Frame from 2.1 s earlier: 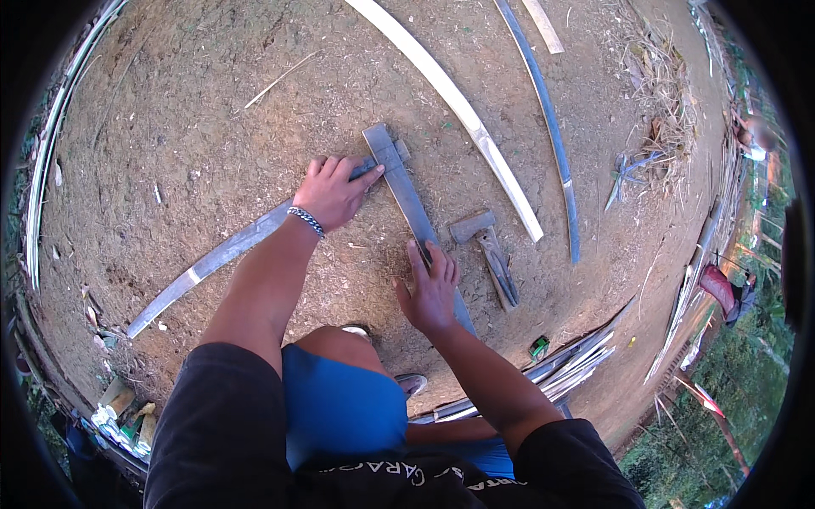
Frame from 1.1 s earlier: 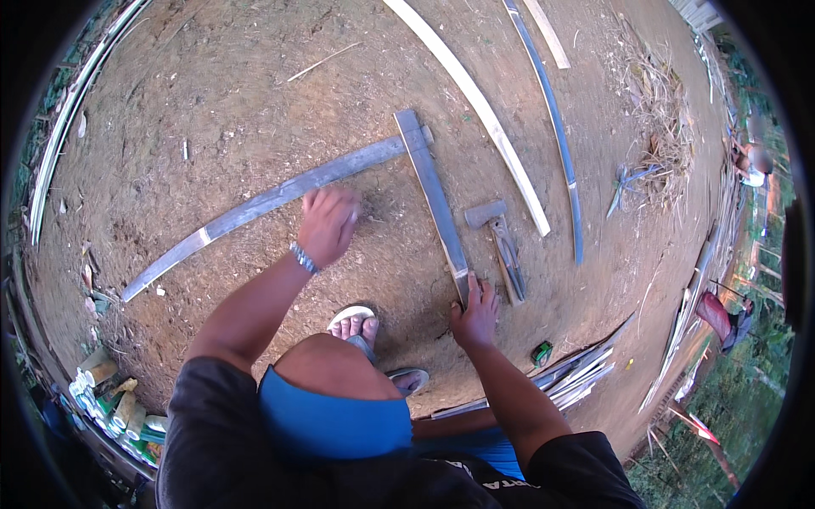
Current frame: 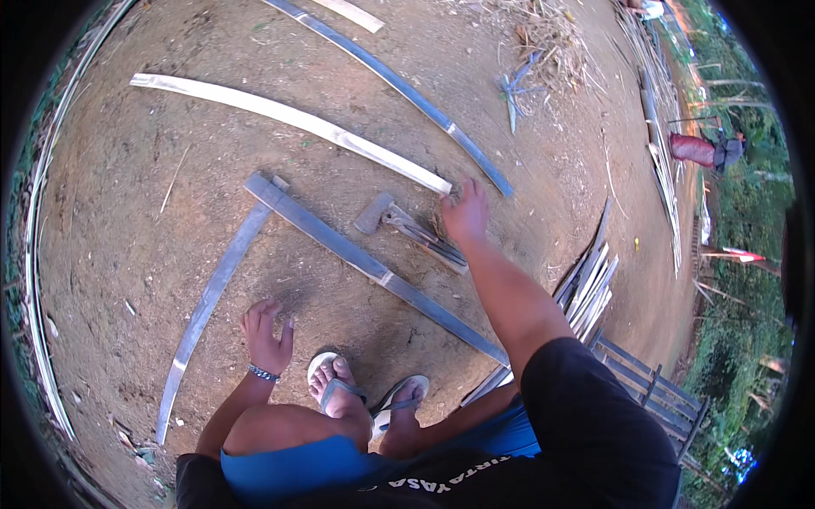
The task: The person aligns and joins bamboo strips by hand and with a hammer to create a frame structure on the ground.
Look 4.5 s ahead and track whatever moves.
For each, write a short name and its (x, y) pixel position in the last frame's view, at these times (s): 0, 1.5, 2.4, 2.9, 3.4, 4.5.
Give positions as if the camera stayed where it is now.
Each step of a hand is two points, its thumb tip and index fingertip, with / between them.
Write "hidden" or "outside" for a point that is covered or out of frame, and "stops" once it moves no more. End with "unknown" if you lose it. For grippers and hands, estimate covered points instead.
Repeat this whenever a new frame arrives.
dark bamboo strip with pale underside: (312, 125) (320, 133) (292, 114) (283, 150) (266, 203) (242, 209)
left hand: (287, 324)/(278, 307) (300, 316)/(299, 304) (307, 311)/(304, 299) (319, 290)/(312, 278) (303, 244)/(303, 238) (297, 248)/(292, 240)
right hand: (447, 199)/(465, 174) (446, 218)/(442, 201) (481, 238)/(473, 202) (442, 256)/(437, 241) (374, 308)/(370, 303) (371, 337)/(363, 324)

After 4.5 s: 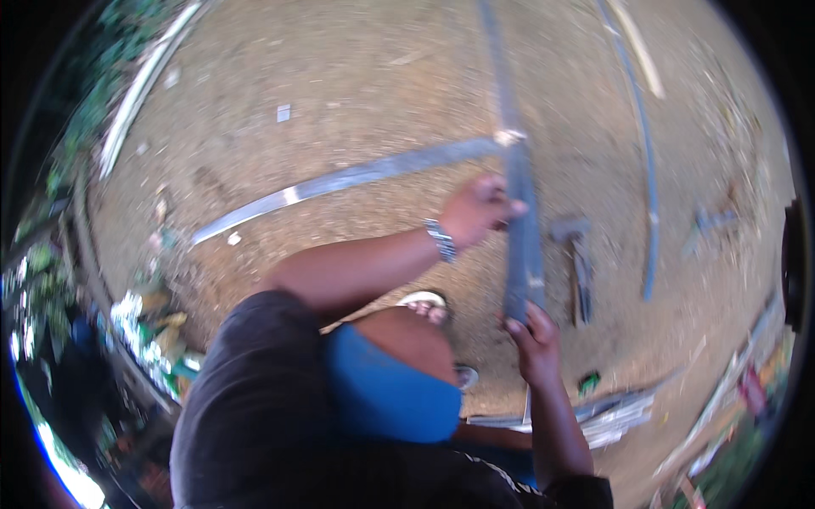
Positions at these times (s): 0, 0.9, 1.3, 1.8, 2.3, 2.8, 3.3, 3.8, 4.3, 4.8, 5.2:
dark bamboo strip: (339, 182) (339, 182) (339, 182) (339, 182) (339, 182) (338, 185) (367, 174) (451, 164) (403, 169) stops
dark bamboo strip: (536, 274) (536, 274) (536, 274) (536, 274) (536, 274) (536, 277) (558, 269) (600, 269) (579, 276) stops
dark bamboo strip with pale underside: (512, 137) (342, 418) (368, 505) (297, 434) (307, 398) (308, 350) (300, 314) (307, 299) (305, 279) (298, 241) (296, 237)
left hand: (521, 207)/(515, 196) (406, 496)/(438, 456) outside/(366, 477) (307, 446)/(286, 426) (321, 412)/(296, 394) (321, 358)/(295, 345) (312, 320)/(288, 310) (320, 306)/(294, 297) (320, 285)/(292, 279) (309, 251)/(288, 240) (306, 249)/(286, 237)

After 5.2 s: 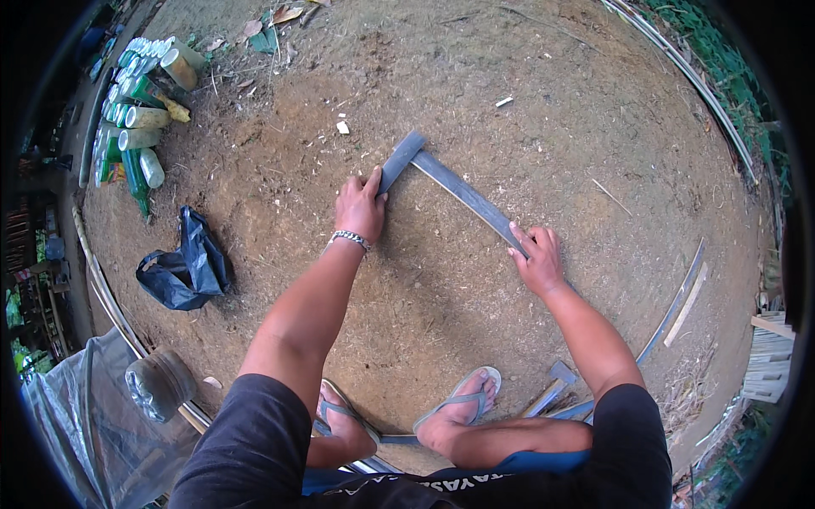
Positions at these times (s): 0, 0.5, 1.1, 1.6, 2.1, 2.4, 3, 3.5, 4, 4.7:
dark bamboo strip: (508, 233) (508, 231) (507, 231) (506, 230) (505, 230) (507, 230) (507, 233) (506, 232) (507, 235) (553, 280)
dark bamboo strip with pale underside: (385, 179) (390, 168) (391, 169) (390, 169) (389, 170) (399, 161) (401, 160) (400, 157) (402, 157) (325, 263)
left hand: (381, 197)/(376, 170) (385, 187)/(380, 161) (388, 188)/(383, 162) (387, 188)/(382, 162) (387, 189)/(380, 165) (389, 162)/(376, 149) (405, 171)/(391, 148) (404, 169)/(393, 148) (405, 171)/(393, 149) (377, 164)/(375, 147)
right hand: (513, 253)/(510, 226) (513, 253)/(510, 227) (513, 253)/(509, 228) (512, 253)/(509, 228) (512, 254)/(509, 230) (513, 254)/(510, 229) (514, 259)/(510, 231) (514, 257)/(510, 230) (514, 257)/(511, 231) (496, 255)/(504, 225)

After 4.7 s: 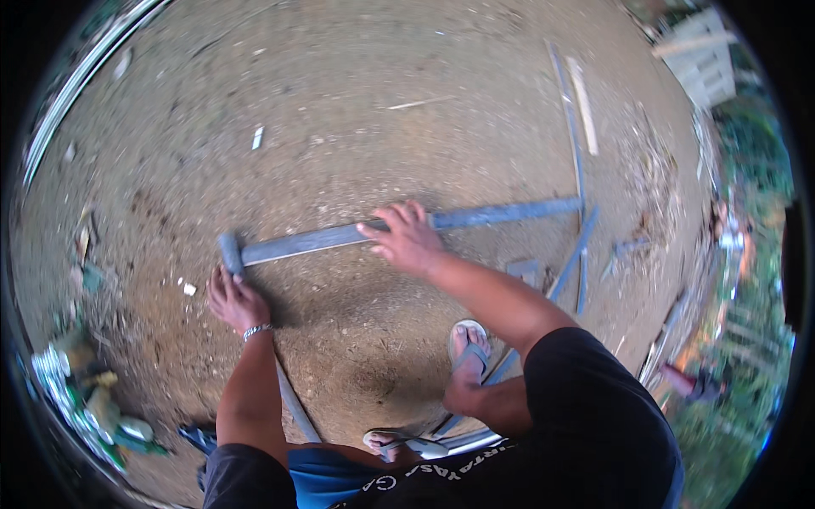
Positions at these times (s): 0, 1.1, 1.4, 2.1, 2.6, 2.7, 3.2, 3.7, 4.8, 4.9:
dark bamboo strip with pale underside: (279, 375) (259, 347) (255, 346) (255, 340) (255, 336) (258, 341) (236, 258) (258, 255) (267, 354) (267, 354)
wooden-handled hammer: (522, 276) (522, 276) (520, 288) (465, 267) (376, 268) (375, 283) (382, 278) (389, 272) (404, 242) (403, 242)
black plastic bag: (200, 440) (200, 440) (200, 440) (200, 440) (200, 440) (200, 440) (200, 440) (200, 440) (228, 451) (228, 451)
left hand: (235, 278)/(222, 267) (225, 264)/(212, 253) (220, 259)/(207, 252) (240, 236)/(232, 224) (227, 250)/(216, 241) (227, 255)/(216, 246) (245, 279)/(227, 266) (260, 272)/(242, 262) (259, 424)/(249, 421) (259, 426)/(251, 423)
right hand: (376, 249)/(357, 224) (519, 315)/(529, 304) (517, 309)/(523, 304) (460, 287)/(472, 274) (392, 300)/(395, 277) (390, 310)/(392, 286) (402, 307)/(396, 287) (420, 285)/(429, 266) (423, 257)/(429, 232) (423, 257)/(428, 232)

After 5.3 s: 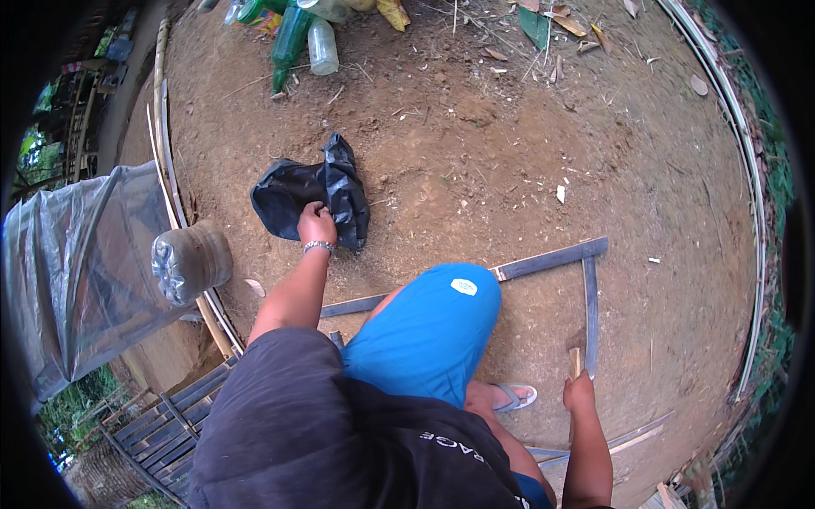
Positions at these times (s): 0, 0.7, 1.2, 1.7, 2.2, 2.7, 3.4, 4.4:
dark bamboo strip with pale underside: (500, 274) (500, 274) (500, 274) (500, 274) (563, 247) (578, 236) (579, 239) (568, 247)
wooden-handled hammer: (576, 360) (575, 363) (571, 363) (561, 367) (550, 367) (545, 366) (570, 318) (591, 297)
left hand: (325, 208)/(321, 204) (327, 201)/(326, 204) (307, 194)/(307, 191) (462, 178)/(464, 170) (571, 240)/(571, 236) (575, 245)/(576, 242) (576, 248)/(578, 246) (567, 246)/(573, 238)
right hand: (568, 378)/(579, 376) (566, 380)/(577, 380) (563, 382)/(575, 380) (553, 382)/(562, 382) (541, 378)/(546, 381) (535, 374)/(539, 378) (557, 330)/(570, 324) (573, 306)/(594, 297)

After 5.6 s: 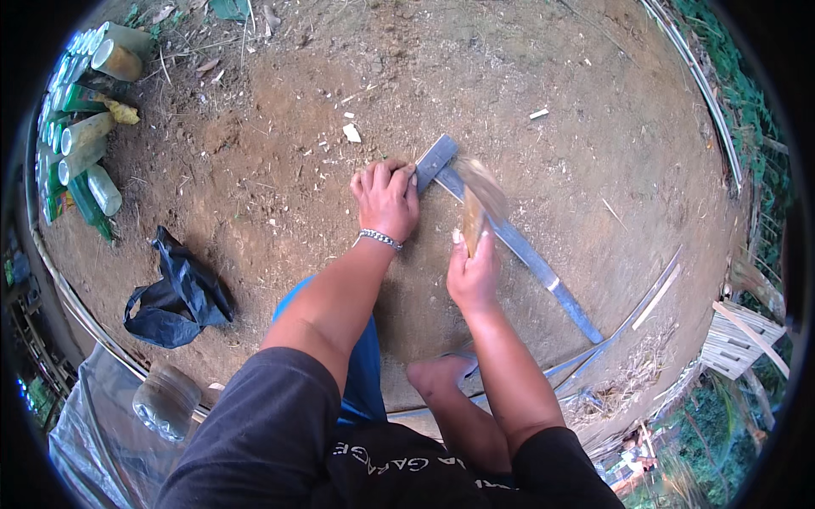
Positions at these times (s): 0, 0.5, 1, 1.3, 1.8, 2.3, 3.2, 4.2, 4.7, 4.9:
dark bamboo strip with pale underside: (425, 172) (428, 172) (430, 171) (431, 174) (430, 176) (499, 209) (566, 412) (566, 412) hidden hidden
wooden-handled hammer: (475, 214) (488, 237) (454, 201) (450, 196) (462, 198) (519, 281) (522, 315) stops
left hand: (411, 180)/(413, 170) (413, 181)/(417, 166) (413, 185)/(417, 169) (412, 182)/(416, 167) (413, 185)/(417, 168) (410, 179)/(414, 166) (264, 384)/(255, 357) unknown
right hand: (455, 243)/(473, 218) (454, 233)/(470, 212) (450, 233)/(464, 214) (453, 232)/(468, 214) (452, 227)/(469, 209) (519, 304)/(529, 281) (482, 457)/(489, 439) outside unknown

